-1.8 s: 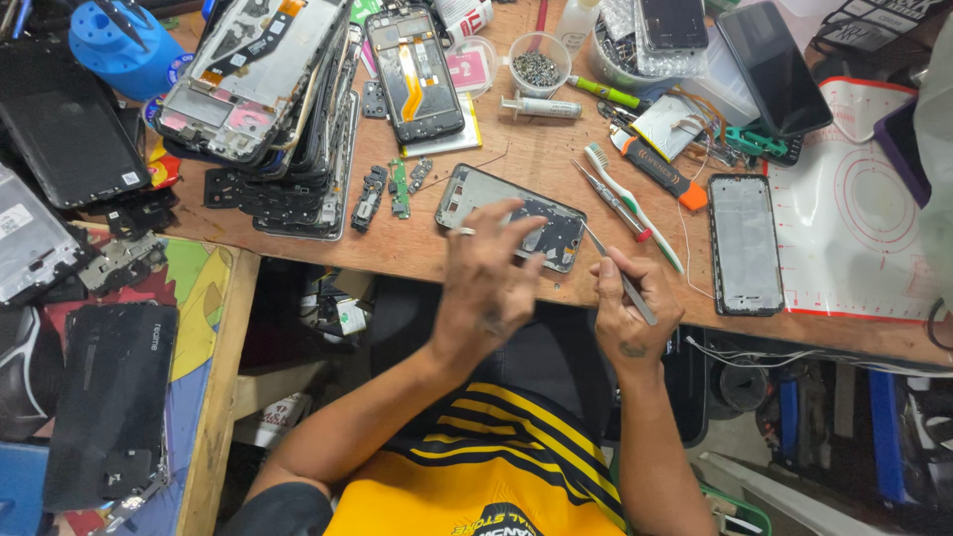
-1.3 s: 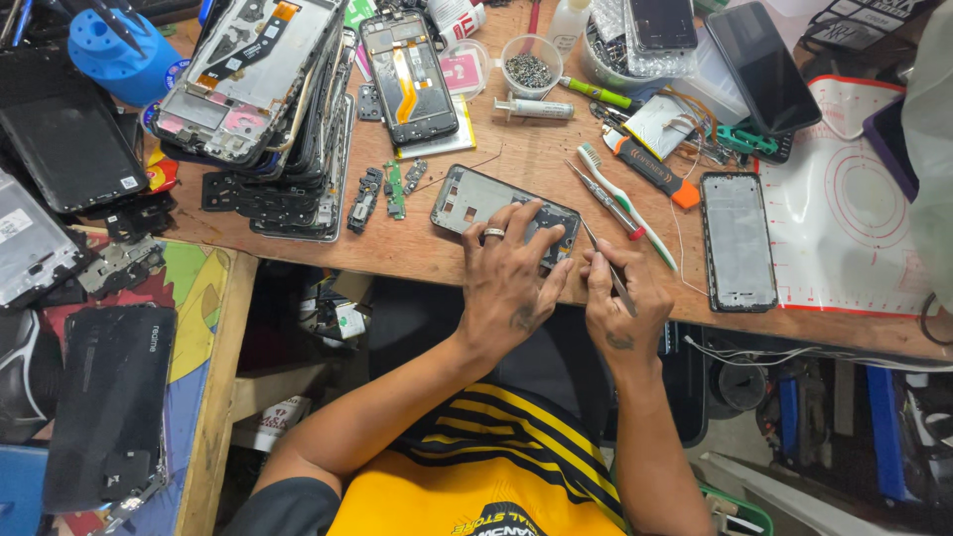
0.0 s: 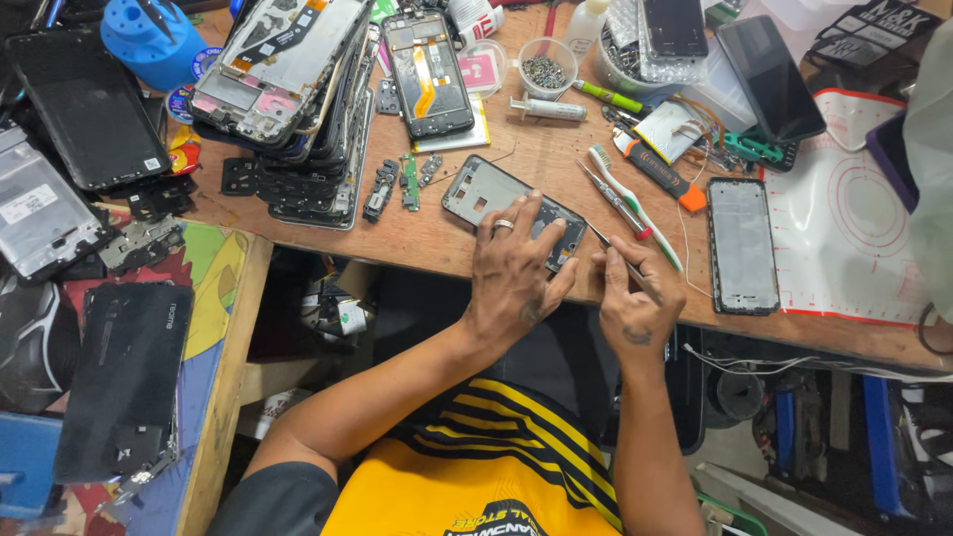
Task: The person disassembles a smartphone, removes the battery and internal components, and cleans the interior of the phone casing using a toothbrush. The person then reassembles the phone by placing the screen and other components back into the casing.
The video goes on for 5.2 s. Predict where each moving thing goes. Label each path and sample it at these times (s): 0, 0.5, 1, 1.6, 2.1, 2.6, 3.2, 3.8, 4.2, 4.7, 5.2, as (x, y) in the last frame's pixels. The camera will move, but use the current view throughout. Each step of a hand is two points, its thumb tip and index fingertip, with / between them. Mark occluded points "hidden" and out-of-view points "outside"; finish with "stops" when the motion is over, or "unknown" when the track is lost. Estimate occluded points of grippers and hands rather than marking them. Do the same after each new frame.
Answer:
metal tweezers: (624, 262) (595, 292) (586, 257) (587, 296) (582, 287) (570, 253) (569, 266) (581, 282) (605, 259) (587, 214) (606, 234)
left hand: (571, 264)/(558, 222) (549, 272)/(538, 243) (549, 263)/(531, 233) (551, 258)/(528, 203) (548, 258)/(526, 204) (545, 256)/(527, 202) (546, 258)/(527, 205) (546, 263)/(529, 209) (547, 265)/(530, 215) (548, 271)/(536, 217) (550, 270)/(533, 224)
right hand: (613, 250)/(612, 240) (587, 282)/(593, 269) (569, 244)/(573, 234) (577, 276)/(583, 265) (576, 271)/(579, 261) (561, 244)/(566, 231) (561, 260)/(565, 247) (573, 272)/(577, 262) (581, 261)/(582, 240) (552, 216)/(571, 216) (619, 235)/(598, 206)

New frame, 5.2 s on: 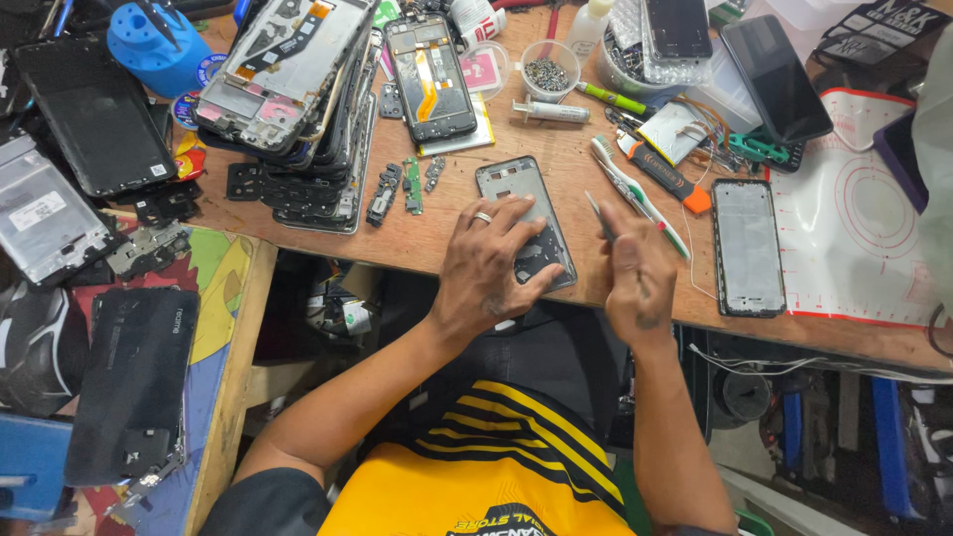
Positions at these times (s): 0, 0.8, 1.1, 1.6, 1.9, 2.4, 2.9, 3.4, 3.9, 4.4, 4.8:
metal tweezers: (610, 235) (582, 289) (583, 288) (582, 289) (566, 255) (577, 285) (579, 290) (563, 251) (570, 258) (561, 222) (598, 237)
left hand: (554, 272)/(537, 226) (556, 267)/(533, 205) (555, 267)/(532, 206) (552, 268)/(536, 205) (549, 267)/(535, 206) (552, 267)/(535, 205) (551, 268)/(534, 204) (547, 269)/(534, 206) (546, 270)/(533, 208) (535, 274)/(520, 176) (543, 288)/(528, 189)
right hand: (623, 236)/(602, 207) (580, 286)/(571, 260) (583, 285)/(572, 259) (579, 281)/(572, 255) (568, 256)/(560, 230) (576, 285)/(570, 258) (577, 289)/(572, 261) (565, 252)/(559, 225) (558, 281)/(557, 258) (537, 238)/(546, 220) (578, 219)/(582, 184)

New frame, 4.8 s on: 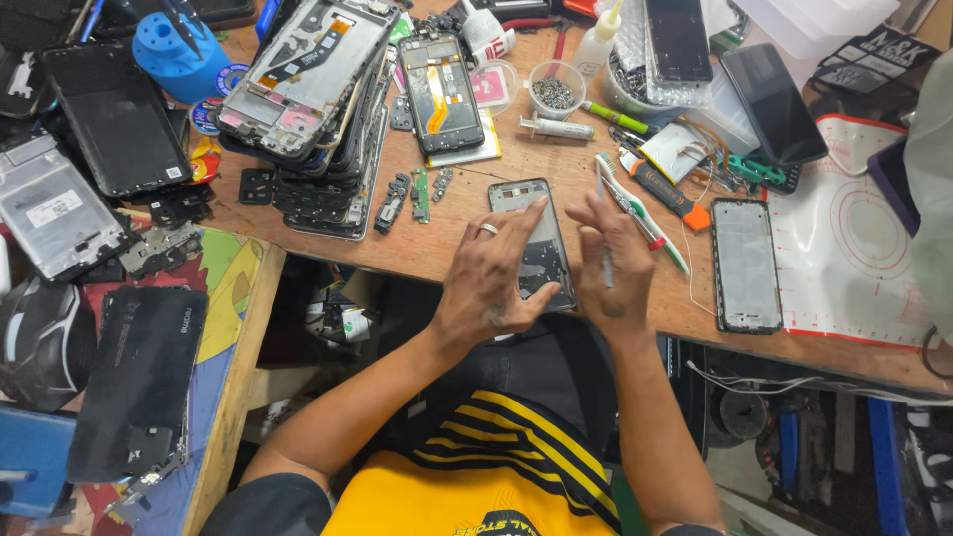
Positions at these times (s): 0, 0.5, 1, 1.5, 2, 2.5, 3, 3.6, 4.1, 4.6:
metal tweezers: (605, 246) (603, 293) (583, 288) (569, 259) (561, 236) (580, 286) (566, 241) (590, 213) (600, 206) (612, 225)
left hand: (549, 293)/(538, 197) (557, 267)/(538, 203) (555, 265)/(533, 198) (553, 266)/(534, 199) (545, 265)/(535, 196) (555, 264)/(533, 198) (550, 267)/(535, 199) (556, 270)/(535, 201) (554, 277)/(541, 209) (586, 272)/(561, 226)
right hand: (586, 227)/(591, 193) (601, 292)/(602, 256) (579, 286)/(574, 254) (567, 259)/(563, 228) (555, 226)/(551, 195) (578, 290)/(573, 256) (560, 238)/(556, 207) (570, 201)/(555, 184) (577, 194)/(564, 184) (597, 213)/(587, 200)

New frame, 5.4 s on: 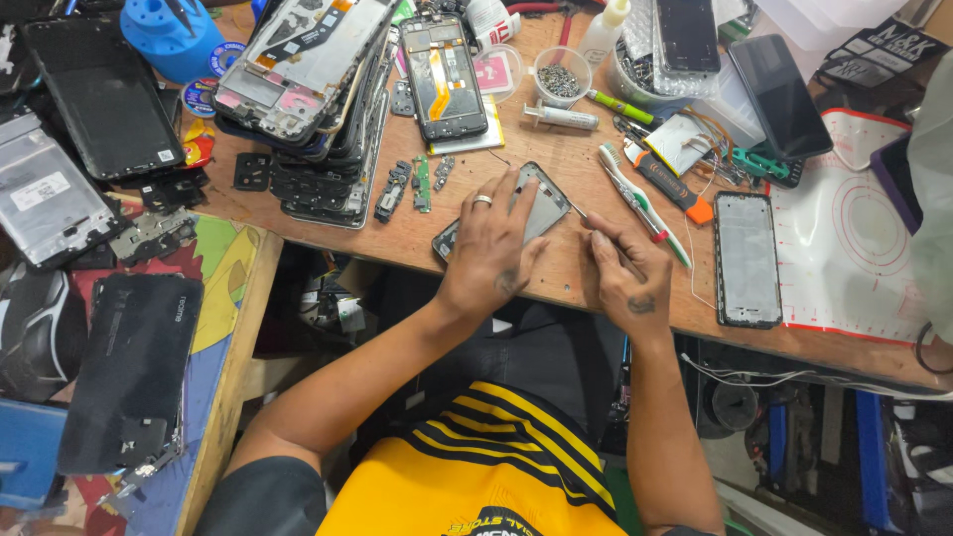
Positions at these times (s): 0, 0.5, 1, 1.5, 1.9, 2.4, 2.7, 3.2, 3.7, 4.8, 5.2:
grey phone mid-frame with black patch: (502, 219) (499, 217) (499, 219) (493, 222) (493, 222) (502, 229) (501, 227) (500, 227) (501, 239) (500, 235) (503, 228)
metal tweezers: (610, 244) (587, 212) (611, 220) (578, 179) (572, 183) (612, 284) (601, 272) (595, 248) (595, 254) (586, 229) (593, 232)
left hand: (543, 241)/(530, 178) (535, 244)/(526, 183) (536, 244)/(524, 186) (533, 247)/(523, 188) (533, 247)/(525, 190) (534, 257)/(530, 197) (534, 256)/(530, 198) (539, 252)/(528, 203) (554, 214)/(568, 184) (552, 160)/(550, 162) (507, 141)/(518, 113)
right hand: (598, 236)/(590, 219) (572, 204)/(565, 183) (579, 216)/(585, 192) (560, 188)/(556, 181) (554, 200)/(550, 188) (611, 278)/(607, 254) (593, 267)/(589, 254) (581, 246)/(580, 233) (580, 249)/(578, 230) (561, 225)/(573, 216) (563, 228)/(578, 217)

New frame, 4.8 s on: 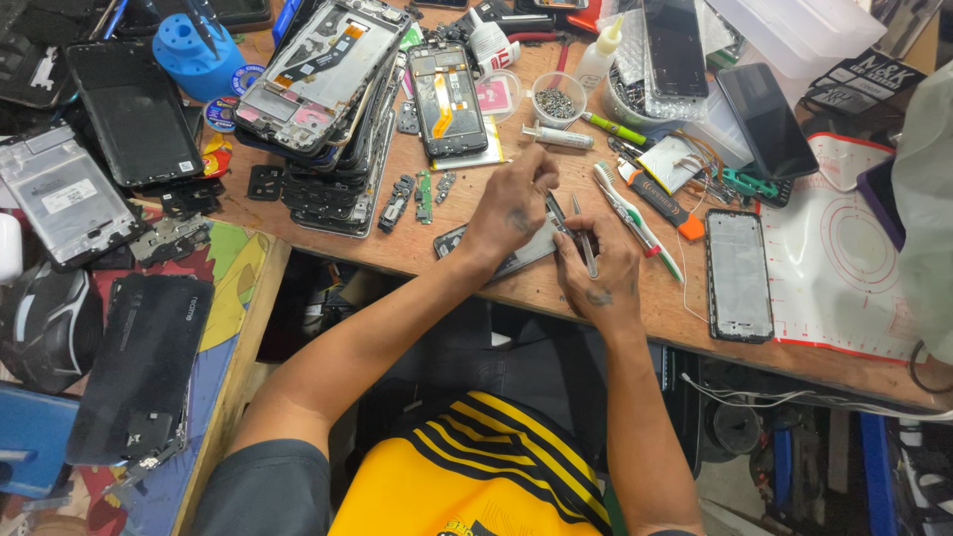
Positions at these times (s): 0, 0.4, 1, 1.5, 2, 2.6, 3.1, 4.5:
metal tweezers: (584, 238) (590, 242) (594, 278) (580, 268) (576, 250) (580, 269) (587, 268) (614, 294)
left hand: (551, 172)/(549, 173) (508, 153)/(519, 127) (566, 252)/(548, 190) stops
right hand: (560, 234)/(571, 225) (561, 237)/(576, 227) (588, 273)/(588, 259) (577, 275)/(577, 260) (566, 249)/(568, 232) (572, 275)/(577, 262) (583, 269)/(584, 256) (614, 285)/(610, 272)

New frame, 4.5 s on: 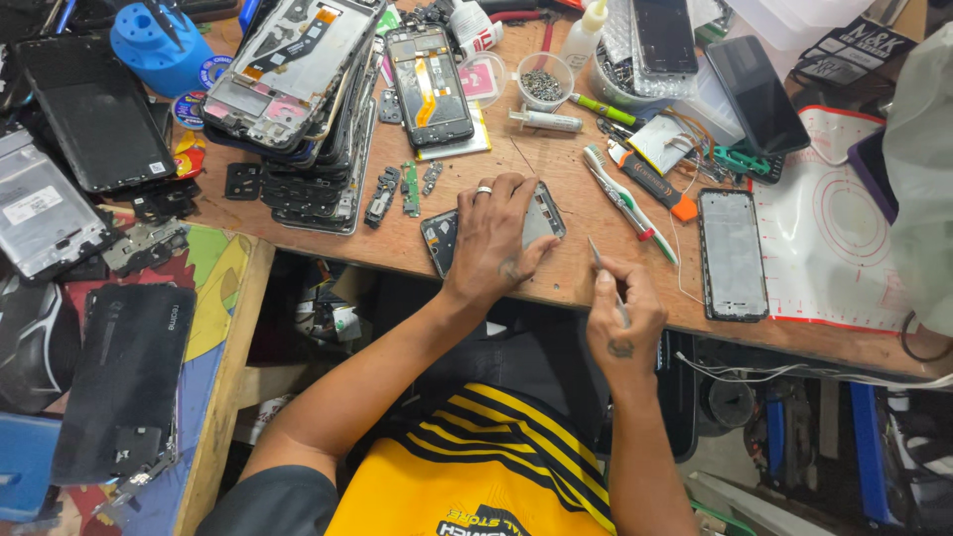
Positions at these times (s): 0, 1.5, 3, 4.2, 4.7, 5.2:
metal tweezers: (609, 283) (565, 225) (590, 239) (580, 215) stops
white and green toothbrush: (630, 203) (630, 203) (630, 203) (637, 194) (559, 215) (573, 201)
left hand: (555, 242)/(533, 175) (555, 238)/(533, 169) (543, 259)/(521, 172) (528, 260)/(495, 182) (525, 252)/(492, 181) (526, 252)/(494, 183)
right hand: (608, 273)/(604, 261) (566, 215)/(564, 204) (566, 250)/(575, 222) (645, 206)/(656, 201) (583, 243)/(563, 208) (588, 224)/(577, 197)

